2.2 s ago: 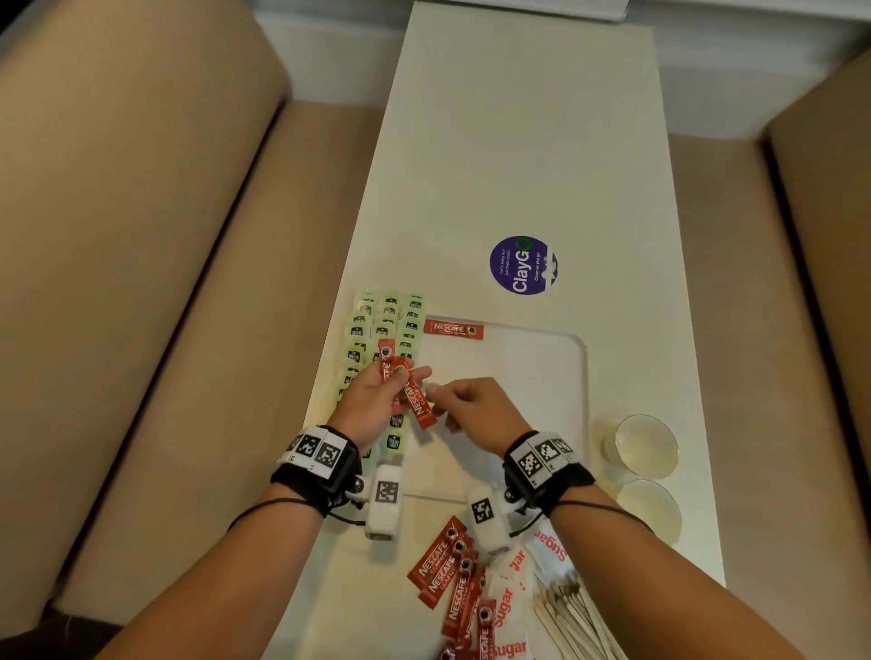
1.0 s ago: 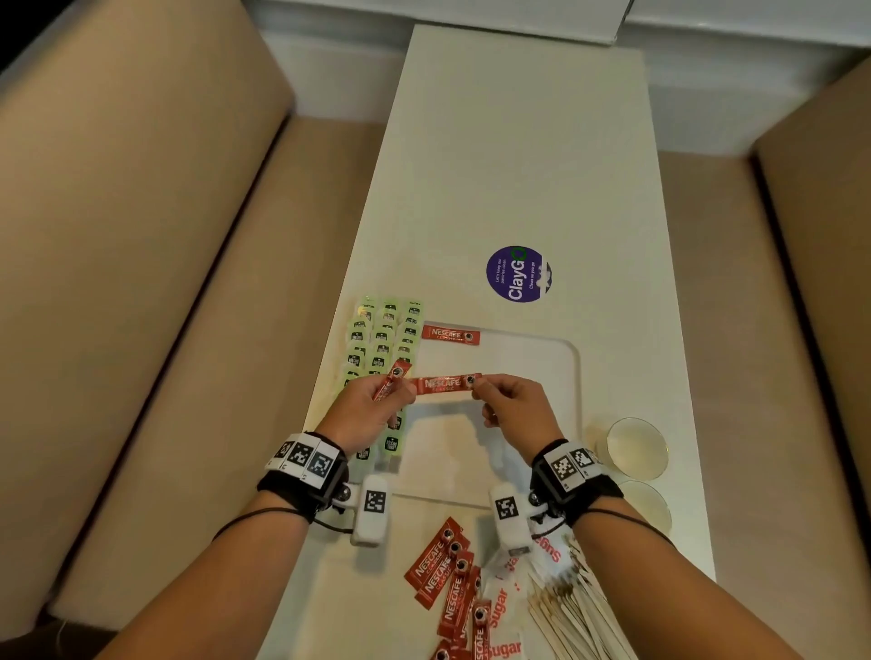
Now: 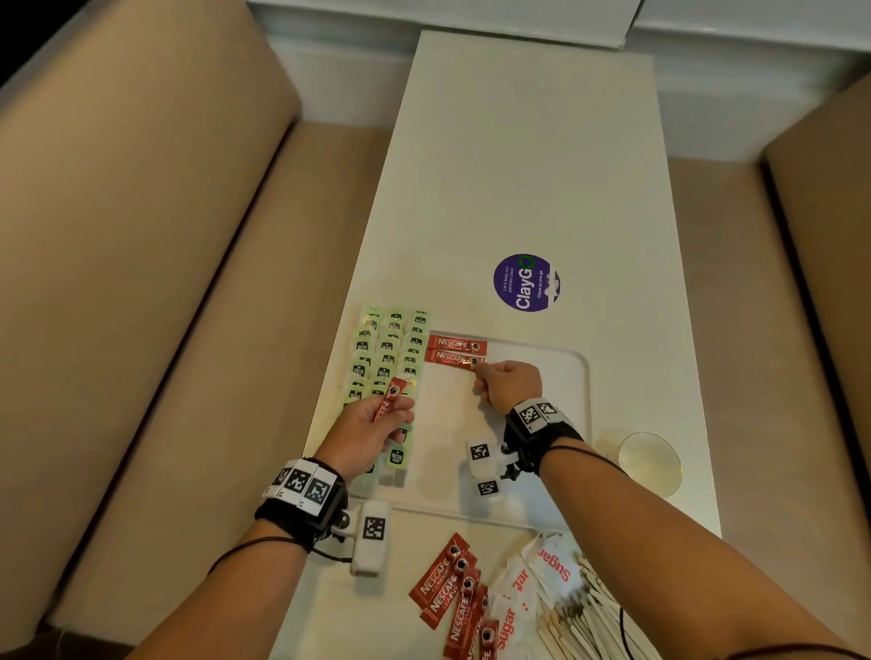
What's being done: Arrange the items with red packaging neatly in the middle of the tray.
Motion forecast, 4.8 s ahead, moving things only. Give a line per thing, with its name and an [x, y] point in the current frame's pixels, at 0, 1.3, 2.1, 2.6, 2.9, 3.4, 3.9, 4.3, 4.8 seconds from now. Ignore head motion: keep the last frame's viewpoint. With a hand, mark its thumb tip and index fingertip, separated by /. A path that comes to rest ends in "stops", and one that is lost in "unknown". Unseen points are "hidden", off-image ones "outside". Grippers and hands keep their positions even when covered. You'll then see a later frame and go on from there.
red Nescafe sachet: [388, 400] [393, 394] [440, 406] [465, 385] [452, 375] stops
red Nescafe sachet: [461, 610] [461, 610] [461, 610] [461, 610] [461, 610] [461, 610] [461, 610] [446, 621] [450, 602]
red Nescafe sachet: [448, 591] [448, 591] [448, 591] [448, 591] [448, 591] [448, 591] [448, 591] [437, 596] [434, 603]
left hand: [403, 412]/[412, 405] [400, 408]/[414, 401] [422, 412]/[428, 415] [425, 447]/[425, 447] [435, 534]/[422, 542] [428, 544]/[419, 546] [451, 585]/[431, 555] [433, 584]/[429, 563] [411, 590]/[422, 564]
right hand: [482, 364]/[480, 378] [484, 359]/[485, 373] [454, 392]/[451, 392] [492, 387]/[486, 391] [481, 381]/[477, 391] [480, 372]/[480, 398] [462, 535]/[470, 532] [480, 629]/[448, 600] [472, 609]/[452, 586]

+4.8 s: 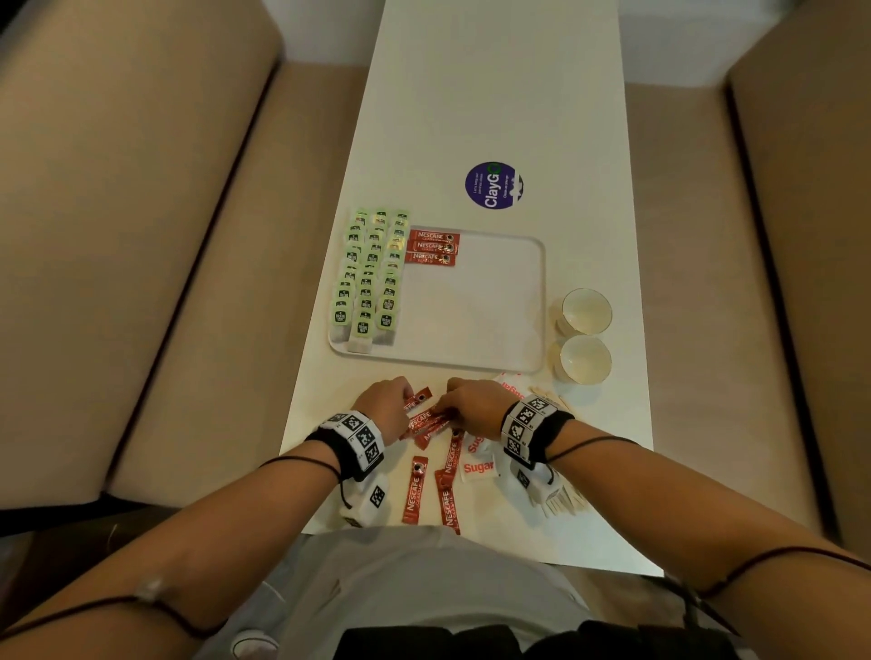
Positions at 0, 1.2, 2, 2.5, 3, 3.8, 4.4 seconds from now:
red Nescafe sachet: [433, 429] [459, 399] [447, 346] [441, 332] [439, 327] [448, 346] [427, 332]
red Nescafe sachet: hidden [450, 403] [438, 348] [436, 346] [431, 346] [430, 357] [408, 346]
red Nescafe sachet: [419, 422] [429, 401] [410, 334] [398, 327] [399, 323] [398, 326] [387, 311]
red Nescafe sachet: [414, 400] [421, 405] [401, 334] [388, 329] [391, 326] [390, 333] [379, 316]
left hand: [401, 415]/[409, 399] [424, 420]/[414, 420] [433, 335]/[431, 345] [425, 337]/[423, 340] [421, 334]/[417, 339] [423, 336]/[420, 347] [404, 326]/[405, 326]
right hand: [448, 422]/[433, 411] [476, 396]/[475, 395] [449, 350]/[458, 351] [460, 345]/[468, 340] [456, 344]/[456, 340] [450, 351]/[452, 346] [455, 328]/[447, 334]

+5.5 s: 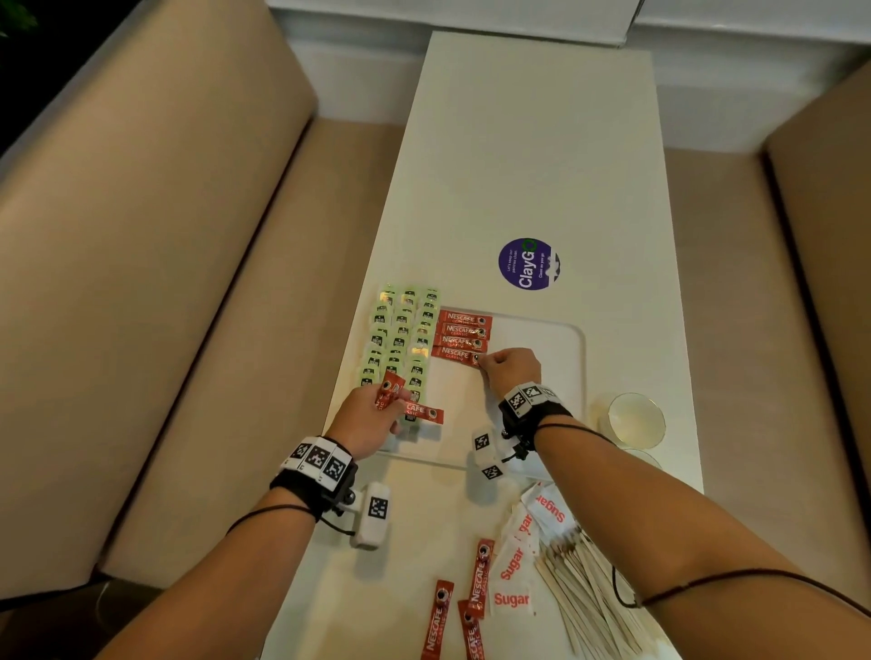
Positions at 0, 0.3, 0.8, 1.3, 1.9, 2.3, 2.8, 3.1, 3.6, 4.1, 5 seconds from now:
red Nescafe sachet: [418, 411] [418, 413] [418, 402] [424, 395] [463, 375] [456, 368] stops
red Nescafe sachet: [391, 391] [391, 392] [389, 386] [390, 382] [384, 396] [383, 403] [383, 406] [383, 406] [419, 417] [441, 420] [454, 384]
red Nescafe sachet: [384, 396] [383, 397] [381, 390] [382, 385] [375, 397] [375, 405] [375, 407] [375, 407] [407, 422] [395, 412] [394, 433]
left hand: [401, 398]/[409, 398] [400, 401]/[410, 399] [399, 392]/[407, 390] [406, 391]/[409, 385] [400, 402]/[402, 395] [398, 411]/[401, 405] [397, 412]/[400, 408] [395, 418]/[401, 407] [426, 433]/[438, 427] [423, 420]/[428, 420] [417, 435]/[416, 444]
right hand: [482, 357]/[487, 377] [482, 355]/[483, 370] [482, 355]/[483, 373] [449, 382]/[449, 403] [488, 374]/[488, 393] [480, 368]/[481, 386] [480, 367]/[481, 386] [477, 366]/[481, 387] [436, 394]/[430, 405] [464, 402]/[461, 409] [478, 386]/[478, 397]

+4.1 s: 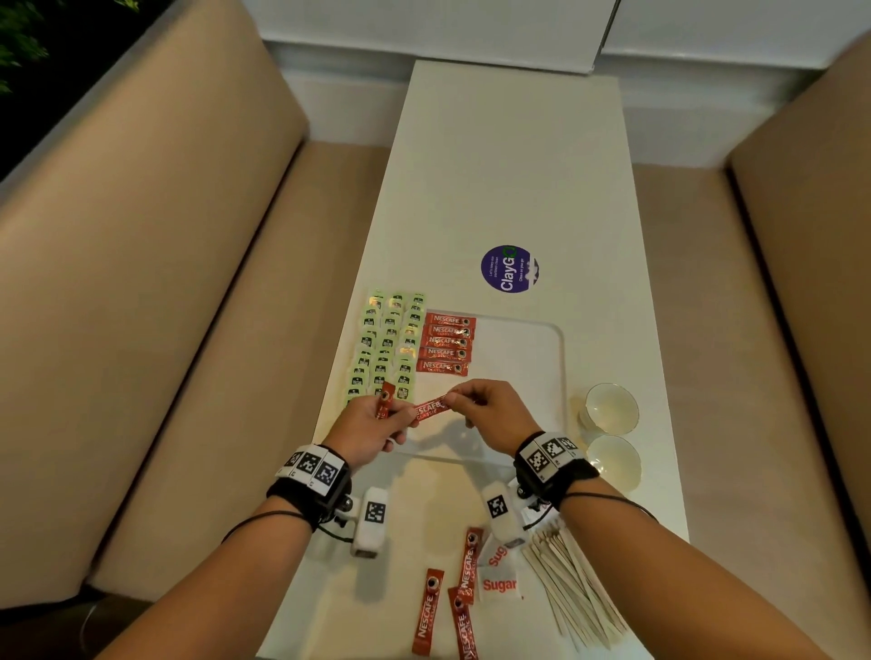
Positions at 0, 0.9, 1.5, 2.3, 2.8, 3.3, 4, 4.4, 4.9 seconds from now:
red Nescafe sachet: [427, 410] [440, 381] stops
red Nescafe sachet: [384, 404] [383, 425] [380, 429] [402, 429] [420, 427] [434, 407] [440, 392] stops
left hand: [410, 411]/[415, 412] [405, 427]/[404, 435] [401, 431]/[400, 437] [415, 442]/[418, 439] [409, 428]/[412, 435] [401, 418]/[407, 433] [411, 491]/[413, 494] [408, 489]/[409, 491] [420, 504]/[416, 506]
right hand: [449, 394]/[447, 401] [464, 382]/[464, 393] [464, 379]/[467, 395] [412, 411]/[414, 419] [444, 421]/[443, 426] [465, 409]/[463, 414] [462, 392]/[463, 414] [460, 393]/[462, 408] [457, 426]/[460, 432]

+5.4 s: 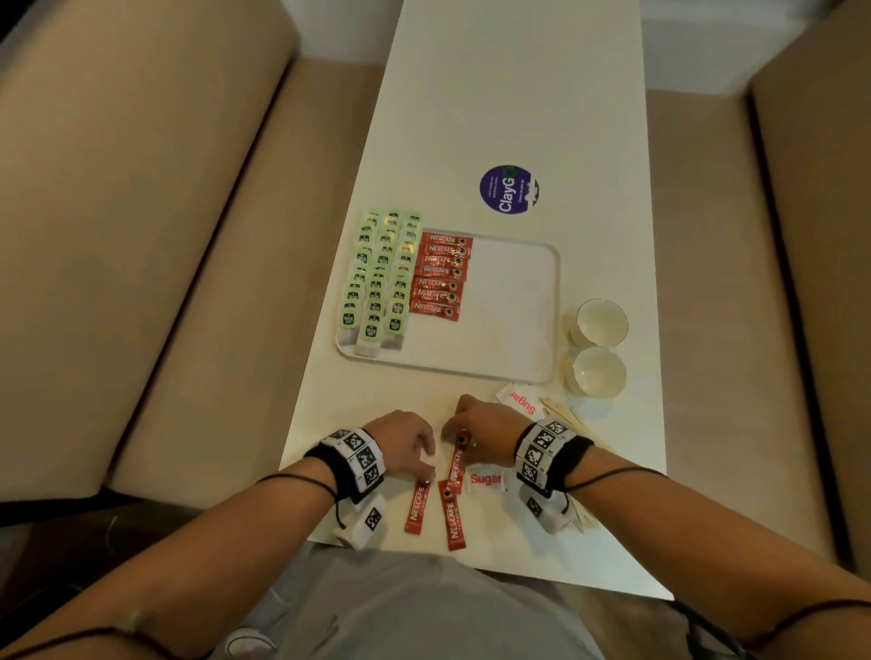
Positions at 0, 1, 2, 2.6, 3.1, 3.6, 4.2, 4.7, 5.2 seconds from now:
red Nescafe sachet: [452, 514] [452, 514] [454, 486] [400, 390] [403, 359] [419, 337] [435, 329] [433, 322] [432, 322]
red Nescafe sachet: [457, 463] [432, 445] hidden hidden hidden hidden hidden [368, 332] [376, 335]
red Nescafe sachet: [418, 505] [413, 461] hidden [363, 395] [348, 351] [356, 328] [349, 350] [352, 351] [352, 359]
left hand: [436, 477]/[429, 456] [431, 426]/[430, 430] [387, 444]/[398, 436] [390, 402]/[395, 396] [381, 348]/[383, 350] [385, 320]/[392, 327] [365, 329]/[384, 324] [368, 328]/[388, 324] [377, 330]/[393, 335]
right hand: [464, 459]/[446, 436] [436, 431]/[438, 422] [424, 477]/[447, 471] [415, 377]/[413, 381] [425, 357]/[423, 363] [448, 336]/[443, 340] [458, 325]/[460, 341] [453, 320]/[456, 335] [450, 319]/[456, 336]

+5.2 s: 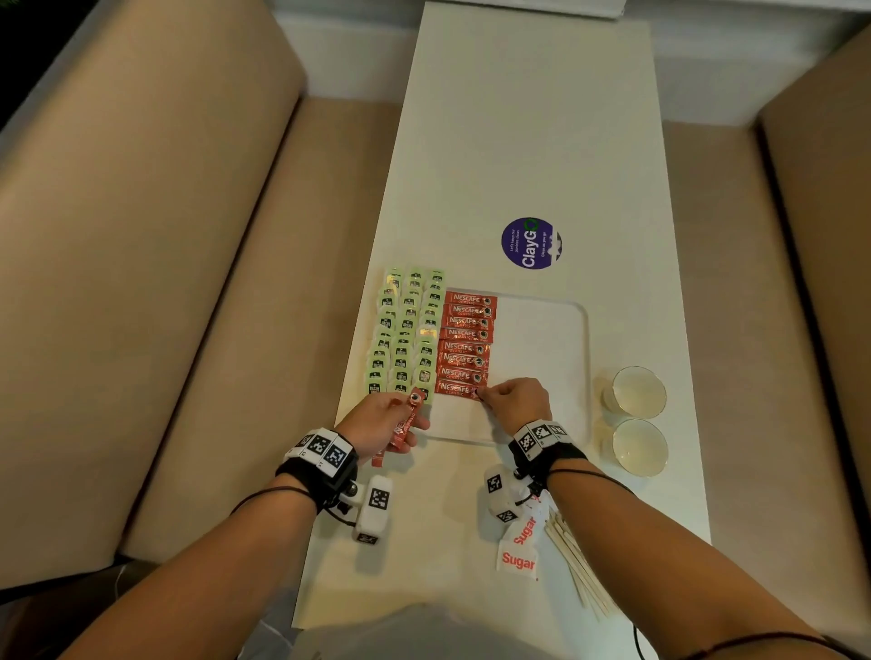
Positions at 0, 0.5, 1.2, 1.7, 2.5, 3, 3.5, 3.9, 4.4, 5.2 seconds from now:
red Nescafe sachet: [407, 415] [426, 424] [448, 406] [459, 408] stops
red Nescafe sachet: [384, 444] [387, 443] [379, 446] [372, 467] [384, 462] [402, 462] [434, 414] [458, 417] stops
left hand: [407, 407]/[423, 412] [425, 415]/[433, 424] [409, 432]/[411, 425] [393, 453]/[404, 448] [397, 462]/[418, 424] [427, 460]/[459, 418] [416, 419]/[415, 421] [421, 439]/[423, 426] [452, 482]/[441, 413] [453, 468]/[442, 404]
right hand: [480, 388]/[486, 405] [451, 399]/[454, 403] [478, 411]/[475, 415] [488, 409]/[484, 419] [481, 401]/[489, 413] [421, 432]/[411, 434] [461, 409]/[457, 413] [488, 417]/[483, 424] [480, 422]/[482, 430] [476, 408]/[480, 409]

